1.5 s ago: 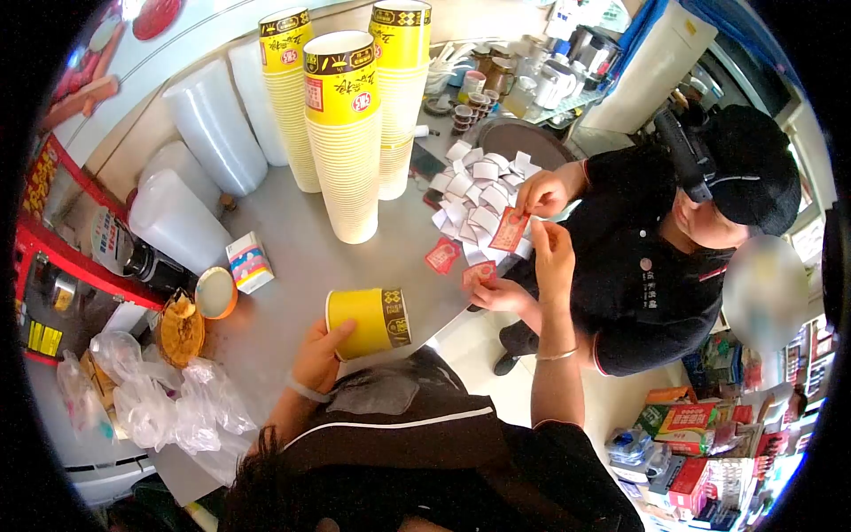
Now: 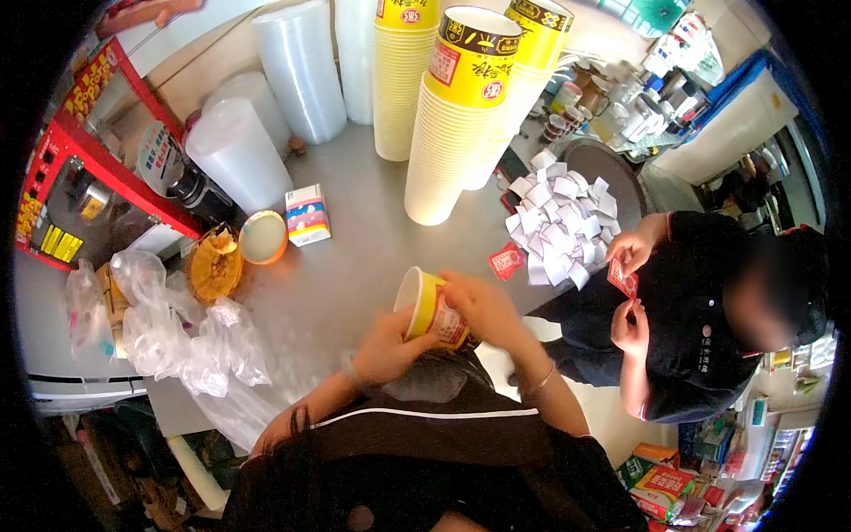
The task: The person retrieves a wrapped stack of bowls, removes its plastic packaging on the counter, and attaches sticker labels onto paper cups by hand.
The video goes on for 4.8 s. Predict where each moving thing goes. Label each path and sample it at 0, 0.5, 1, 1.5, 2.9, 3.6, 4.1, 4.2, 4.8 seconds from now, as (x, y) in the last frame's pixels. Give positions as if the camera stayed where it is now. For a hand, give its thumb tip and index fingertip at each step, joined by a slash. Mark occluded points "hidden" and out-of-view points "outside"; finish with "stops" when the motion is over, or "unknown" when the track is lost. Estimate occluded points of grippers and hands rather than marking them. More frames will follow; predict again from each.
yellow paper cup: (433, 311) (562, 108) (479, 44) (476, 50) stops
long stack of yellow paper cups: (197, 472) (197, 472) (197, 472) (197, 472) outside outside (317, 404) (282, 504) (234, 480)
clear plastic sleeve: hidden hidden (195, 487) (195, 487) outside outside (330, 255) (320, 271) (277, 229)
red sticker label: (448, 322) (545, 123) (464, 51) (452, 59) stops
left hand: (436, 340)/(440, 319) (373, 318)/(353, 269) (311, 442)/(310, 433) (398, 514)/(401, 509) outside unknown
right hand: (446, 300)/(443, 284) (570, 157)/(667, 92) (471, 3)/outside (330, 471)/(313, 462) (319, 438)/(305, 400) outside (382, 408)/(385, 333) (384, 415)/(393, 333) (104, 318)/(121, 280)

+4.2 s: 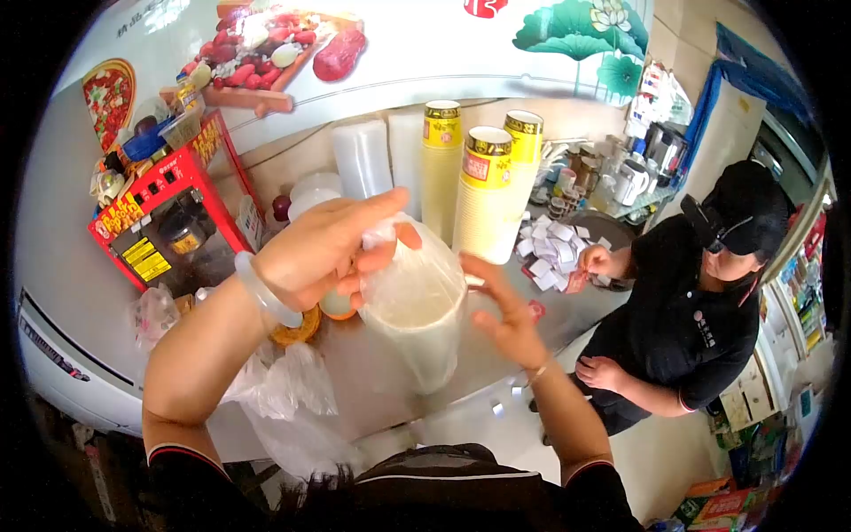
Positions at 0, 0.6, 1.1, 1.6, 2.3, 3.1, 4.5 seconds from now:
long stack of yellow paper cups: (418, 319) (404, 291) (397, 272) stops
clear plastic sleeve: (412, 279) (383, 259) (380, 256) (365, 246) (358, 236) (388, 258) (394, 260)
left hand: (405, 212)/(415, 240) (330, 176)/(337, 173) (380, 203)/(366, 186) (349, 195)/(346, 187) (354, 213)/(348, 199) (375, 218)/(376, 206) (359, 226)/(356, 215)
right hand: (460, 324)/(466, 263) (369, 215)/(378, 209) (374, 215)/(384, 206) (372, 220)/(368, 191) (376, 216)/(377, 195) (396, 215)/(402, 197) (400, 222)/(404, 210)

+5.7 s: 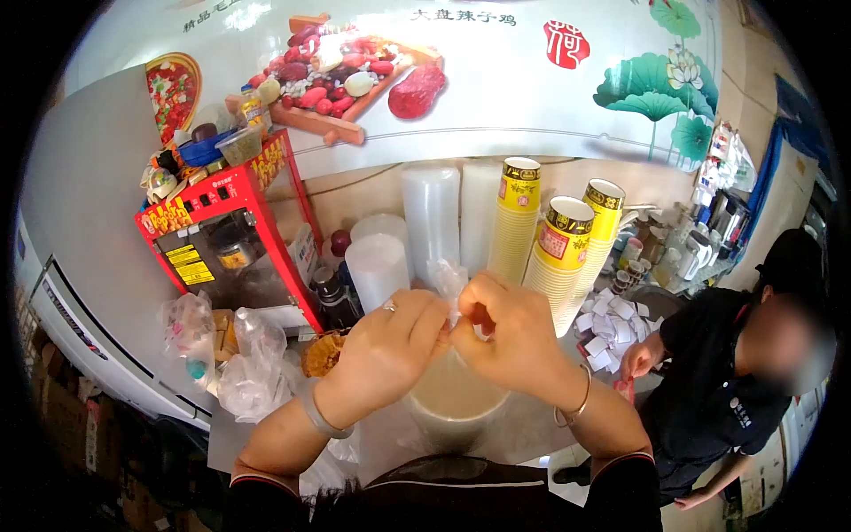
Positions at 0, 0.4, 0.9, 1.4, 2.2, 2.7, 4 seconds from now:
long stack of yellow paper cups: (457, 396) (457, 396) (457, 396) (457, 396) (461, 374) (456, 377) (461, 386)
clear plastic sleeve: (452, 319) (456, 332) (454, 331) (463, 340) (500, 365) (395, 355) (468, 458)
left hand: (436, 325)/(439, 310) (444, 322)/(443, 311) (439, 316)/(437, 305) (406, 354)/(410, 335) (417, 415)/(415, 386) (427, 443)/(428, 434) (457, 451)/(447, 417)
right hand: (459, 318)/(469, 308) (469, 314)/(476, 304) (471, 314)/(481, 309) (514, 350)/(505, 333) (470, 443)/(496, 390) (461, 443)/(480, 395) (488, 433)/(505, 381)

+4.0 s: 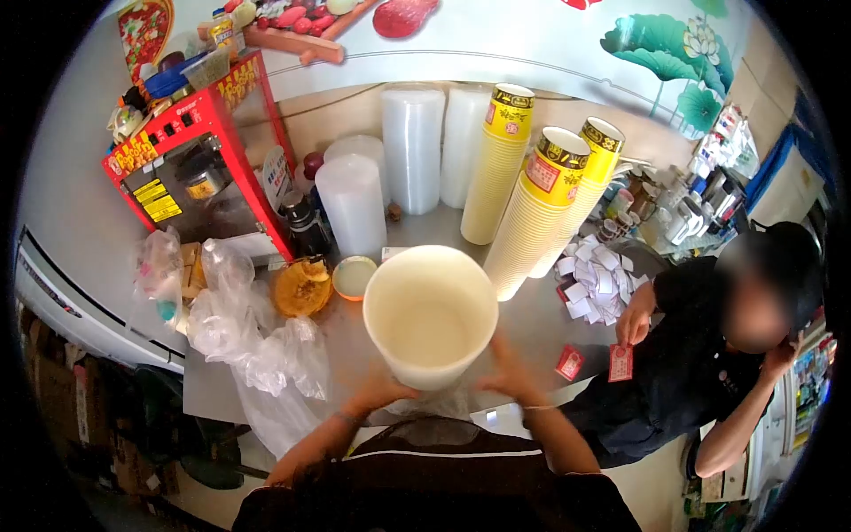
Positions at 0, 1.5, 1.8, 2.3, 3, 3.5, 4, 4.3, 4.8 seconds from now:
long stack of yellow paper cups: (431, 322) (427, 308) (435, 307) (461, 318) (481, 334) (479, 366) (458, 363) (466, 363) (466, 355)
clear plastic sleeve: (436, 402) (247, 310) (248, 297) stops
short stack of yellow paper cups: hidden hidden hidden (446, 244) (472, 257) stops
yellow paper cup: hidden (425, 370) (431, 369) (482, 382) (502, 400) (507, 413) (507, 394) (511, 393) (512, 385)
red sticker label: hidden hidden hidden hidden hidden hidden (604, 333) (597, 348) (516, 378)
left hand: (423, 394)/(415, 355) (242, 326)/(227, 321) (320, 317)/(302, 293) (481, 353)/(490, 333) (459, 303)/(451, 281) (439, 309)/(434, 310) (408, 323)/(401, 315) (483, 404)/(499, 369) (491, 398)/(514, 357)
right hand: (457, 377)/(478, 321) (445, 382)/(462, 359) (420, 385)/(445, 365) (486, 398)/(499, 376) (492, 422)/(512, 396) (502, 426)/(525, 409) (619, 344)/(617, 356) (604, 356)/(598, 361) (520, 392)/(517, 390)

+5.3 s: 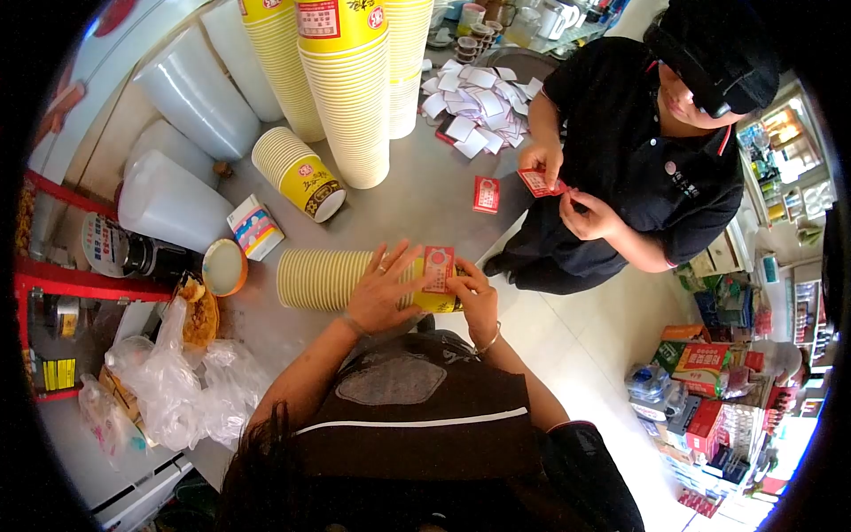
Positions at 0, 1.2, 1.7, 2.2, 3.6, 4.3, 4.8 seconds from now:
long stack of yellow paper cups: (364, 281) (366, 283) (349, 281) (350, 287) (354, 294) stops
yellow paper cup: (436, 282) (434, 293) (445, 289) (413, 210) stops
yellow paper cup: hidden hidden hidden (414, 296) (430, 283) (429, 288) (428, 291)
red sticker label: (437, 270) (424, 290) (438, 287) hidden hidden hidden hidden
red sticker label: hidden hidden hidden (501, 175) (427, 266) (425, 279) (421, 285)
left hand: (417, 310)/(435, 275) (393, 317)/(404, 272) (395, 310)/(398, 265) (385, 321)/(388, 280) (406, 315)/(406, 261) (402, 322)/(423, 288) (396, 326)/(393, 277)
right hand: (449, 284)/(449, 278) (440, 317)/(456, 268) (457, 314)/(472, 269) (404, 223)/(404, 179) (430, 265)/(425, 261) (443, 262)/(451, 250) (442, 288)/(446, 260)

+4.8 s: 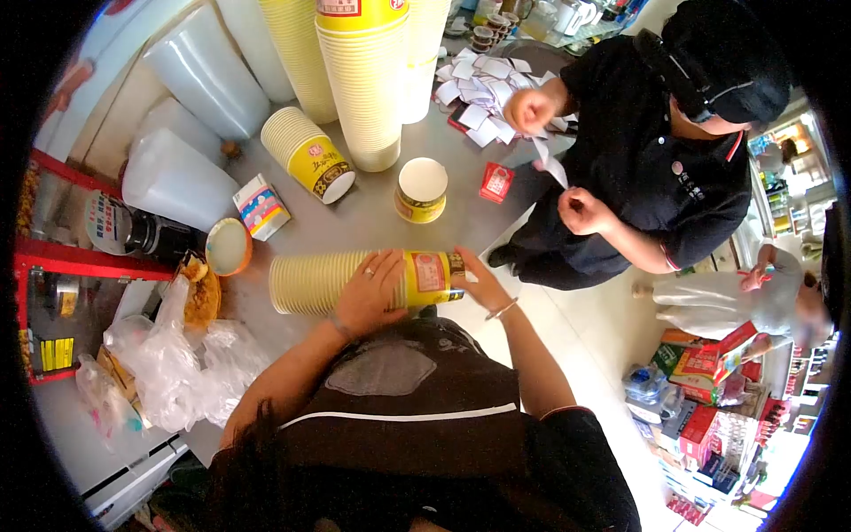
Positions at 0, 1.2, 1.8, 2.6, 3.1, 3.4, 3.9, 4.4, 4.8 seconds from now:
long stack of yellow paper cups: (362, 282) (353, 278) (360, 269) (354, 259) stops
yellow paper cup: (435, 278) (480, 223) (422, 190) stops
yellow paper cup: hidden (418, 273) (426, 271) (425, 256) (421, 259) (425, 258) (427, 260) (428, 262) (497, 242)
red sticker label: (428, 271) (470, 218) hidden hidden hidden hidden hidden hidden hidden
red sticker label: hidden (525, 179) (531, 194) (426, 246) (423, 253) (421, 252) (420, 255) (420, 257) (491, 239)
left hand: (401, 312)/(401, 261) (389, 303)/(385, 252) (396, 286)/(398, 243) (410, 285)/(403, 234) (405, 288)/(417, 250) (404, 286)/(416, 253) (405, 286)/(395, 234) (391, 287)/(396, 242) (390, 287)/(392, 242)
right hand: (449, 275)/(454, 248) (485, 254)/(521, 195) (533, 188)/(556, 180) (440, 248)/(435, 243) (433, 251)/(432, 247) (445, 249)/(458, 231) (414, 270)/(411, 245) (433, 289)/(443, 238) (497, 273)/(535, 219)

